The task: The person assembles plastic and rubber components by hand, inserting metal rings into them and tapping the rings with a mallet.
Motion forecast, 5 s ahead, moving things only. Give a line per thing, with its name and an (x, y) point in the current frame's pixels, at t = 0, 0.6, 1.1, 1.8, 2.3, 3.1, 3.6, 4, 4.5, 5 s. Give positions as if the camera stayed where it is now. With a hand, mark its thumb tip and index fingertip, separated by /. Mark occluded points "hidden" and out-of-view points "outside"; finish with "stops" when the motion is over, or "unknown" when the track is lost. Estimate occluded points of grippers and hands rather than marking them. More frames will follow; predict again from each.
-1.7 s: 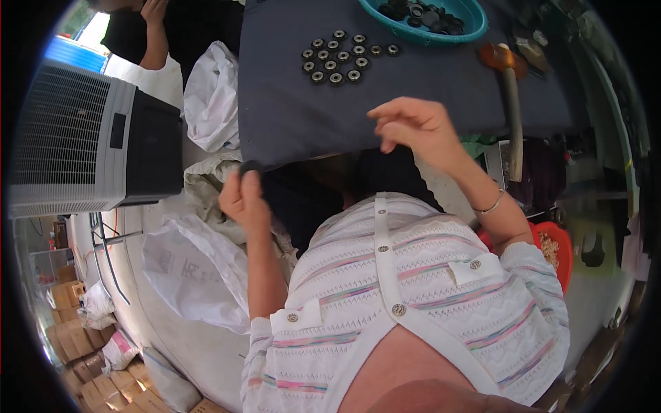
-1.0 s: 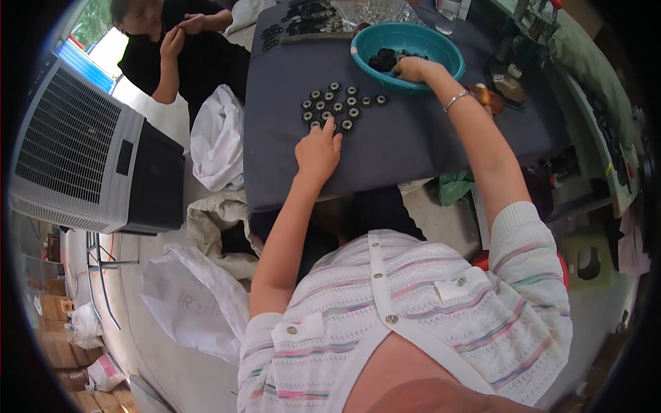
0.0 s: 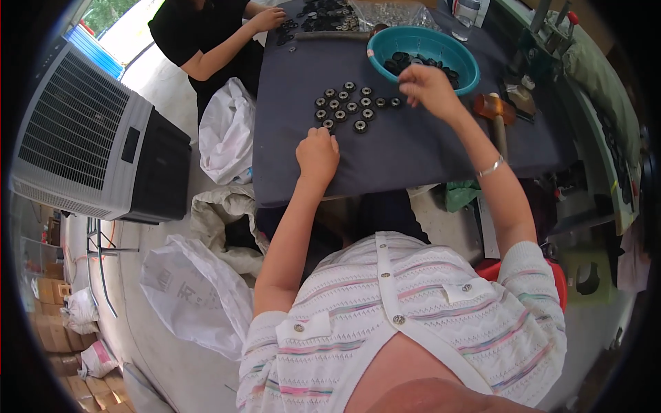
black wheel with metal bearing: (356, 144) (372, 157) (372, 164) (374, 173) (382, 178) (381, 226) (363, 206) (358, 202) (368, 218) (322, 207)
black plastic cap: (404, 81) (378, 163) (379, 175) (380, 181) (380, 184) (384, 235) (368, 213) (364, 210) (375, 227) (329, 212)
left hand: (333, 136)/(325, 137) (366, 161)/(374, 153) (362, 172)/(368, 157) (365, 180)/(370, 158) (377, 196)/(373, 169) (382, 237)/(355, 234) (376, 223)/(358, 214) (370, 217)/(355, 209) (377, 231)/(348, 231) (328, 214)/(323, 204)
right hand: (402, 89)/(401, 83) (386, 163)/(384, 155) (386, 177)/(387, 168) (388, 182)/(389, 172) (388, 189)/(388, 167) (386, 242)/(380, 221) (376, 216)/(370, 199) (371, 213)/(365, 197) (379, 226)/(372, 219) (363, 205)/(348, 187)

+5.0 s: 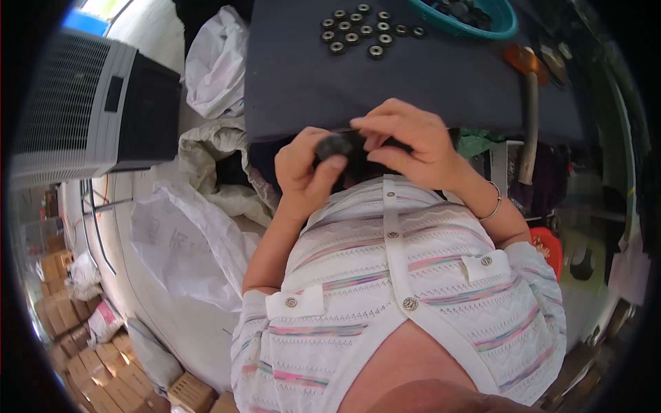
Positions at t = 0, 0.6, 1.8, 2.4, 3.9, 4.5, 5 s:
black wheel with metal bearing: (376, 51) (376, 51) (380, 54) (386, 75) (411, 204) (387, 151) (372, 160)
black plastic cap: hidden hidden hidden (408, 80) (416, 209) (391, 155) (375, 163)
left hand: (336, 153)/(330, 140) (292, 82)/(294, 74) (385, 57)/(374, 44) (387, 78)/(389, 77) (410, 204)/(373, 199) (396, 164)/(378, 152) (383, 164)/(353, 167)
right hand: (382, 145)/(365, 122) outside (448, 14)/(444, 10) (417, 79)/(414, 66) (422, 211)/(408, 186) (401, 161)/(392, 134) (388, 163)/(379, 160)

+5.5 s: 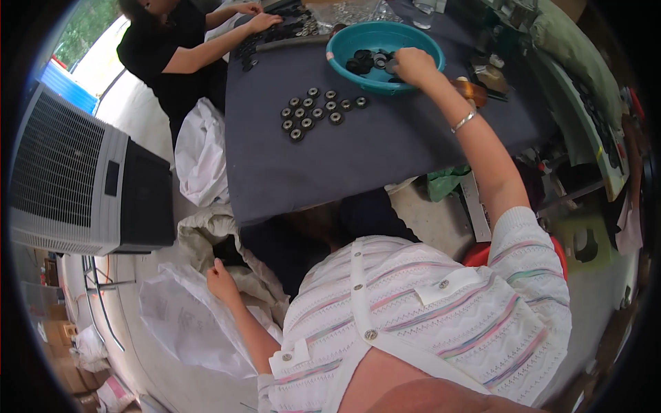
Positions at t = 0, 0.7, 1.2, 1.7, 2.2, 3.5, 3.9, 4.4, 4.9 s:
black wheel with metal bearing: (296, 134) (298, 138) (310, 154) (310, 160) (318, 164) (331, 199) (326, 215) (328, 241) (334, 242)
black plastic cap: hidden (375, 91) (374, 148) (370, 151) (372, 138) (338, 203) (332, 220) (336, 246) (341, 244)
left hand: (218, 258)/(220, 265) (301, 142)/(297, 138) (311, 155)/(307, 146) (315, 161)/(307, 164) (314, 165)/(322, 163) (345, 211)/(336, 194) (338, 228)/(321, 215) (344, 246)/(317, 245) (349, 242)/(322, 242)
right hand: (397, 67)/(401, 64) (379, 90)/(373, 87) (381, 151)/(374, 138) (374, 161)/(373, 148) (377, 144)/(377, 141) (348, 204)/(336, 184) (342, 223)/(329, 201) (346, 253)/(333, 228) (347, 243)/(341, 232)

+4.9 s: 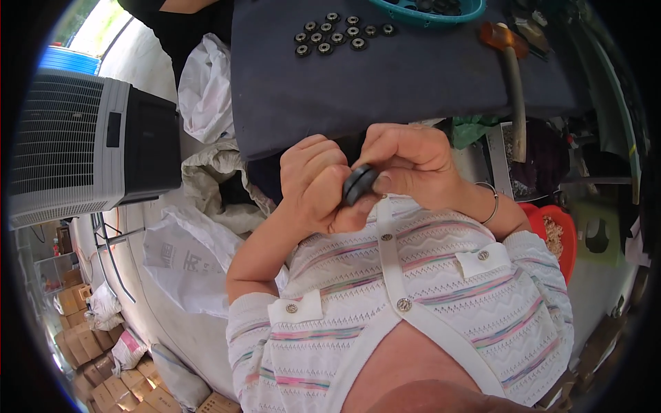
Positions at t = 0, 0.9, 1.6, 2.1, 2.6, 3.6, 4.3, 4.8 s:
black wheel with metal bearing: (355, 183) (356, 176) (222, 192) hidden hidden hidden hidden hidden
black wheel with metal bearing: (324, 47) (324, 47) (324, 47) (324, 47) (326, 48) (341, 70) (333, 81) (348, 89)
black plastic cap: (364, 186) (364, 178) (225, 192) hidden hidden hidden hidden hidden
black plastic cap: hidden hidden hidden hidden hidden hidden (419, 78) (367, 90)
left hand: (373, 184)/(340, 181) (373, 177)/(333, 180) (216, 192)/(234, 188) (317, 59)/(316, 47) (329, 59)/(323, 47) (342, 70)/(336, 65) (337, 82)/(333, 82) (346, 93)/(357, 88)
right hand: (372, 185)/(365, 170) (372, 164)/(358, 164) (385, 100)/(373, 90) (435, 6)/(428, 0) (409, 7)/(415, 4) (414, 87)/(403, 70) (422, 85)/(420, 76) (378, 90)/(374, 82)

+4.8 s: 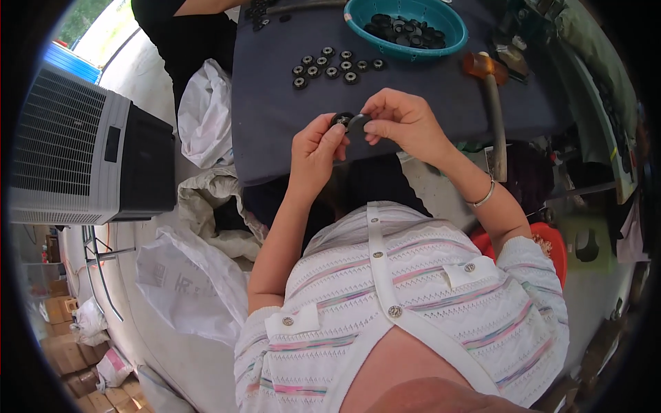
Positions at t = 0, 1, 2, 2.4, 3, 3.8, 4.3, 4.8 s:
black wheel with metal bearing: (342, 122) (342, 183) (349, 178) (344, 185) (290, 179) hidden hidden hidden
black plastic cap: (358, 123) (349, 190) (354, 181) (351, 188) (292, 182) hidden hidden hidden
black plastic cap: hidden hidden hidden hidden hidden hidden (411, 29) (391, 103)
left hand: (340, 125)/(349, 121) (356, 195)/(333, 188) (359, 192)/(338, 184) (357, 196)/(332, 191) (292, 183)/(292, 186) (284, 97)/(283, 91) (302, 83)/(292, 85) (302, 86)/(292, 86)
right hand: (368, 123)/(365, 116) (357, 192)/(346, 167) (361, 187)/(350, 162) (357, 192)/(351, 171) (348, 128)/(337, 124) (410, 37)/(409, 32) (409, 34)/(407, 29) (395, 110)/(393, 102)

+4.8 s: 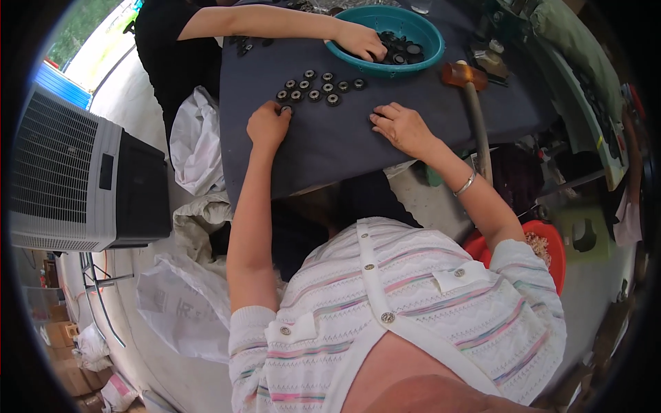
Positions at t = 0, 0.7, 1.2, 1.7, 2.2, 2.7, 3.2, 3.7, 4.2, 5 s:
black wheel with metal bearing: (286, 110) (295, 117) (339, 141) (343, 165) (340, 178) (350, 219) (349, 203) (327, 205) (333, 210) hidden
black plastic cap: (374, 120) (381, 120) (349, 150) (351, 171) (347, 184) (358, 225) (356, 207) (335, 211) (344, 215) hidden
left hand: (287, 109)/(278, 110) (296, 117)/(288, 116) (335, 145)/(346, 140) (356, 180)/(348, 161) (353, 190)/(345, 175) (358, 228)/(328, 227) (364, 211)/(341, 208) (348, 214)/(328, 198) (356, 216)/(323, 219) (222, 219)/(236, 224)
right hand: (378, 127)/(375, 119) (379, 123)/(376, 115) (356, 149)/(353, 139) (361, 175)/(361, 162) (356, 191)/(342, 166) (367, 235)/(352, 205) (374, 203)/(356, 193) (348, 214)/(337, 186) (357, 210)/(339, 199) (299, 168)/(290, 165)

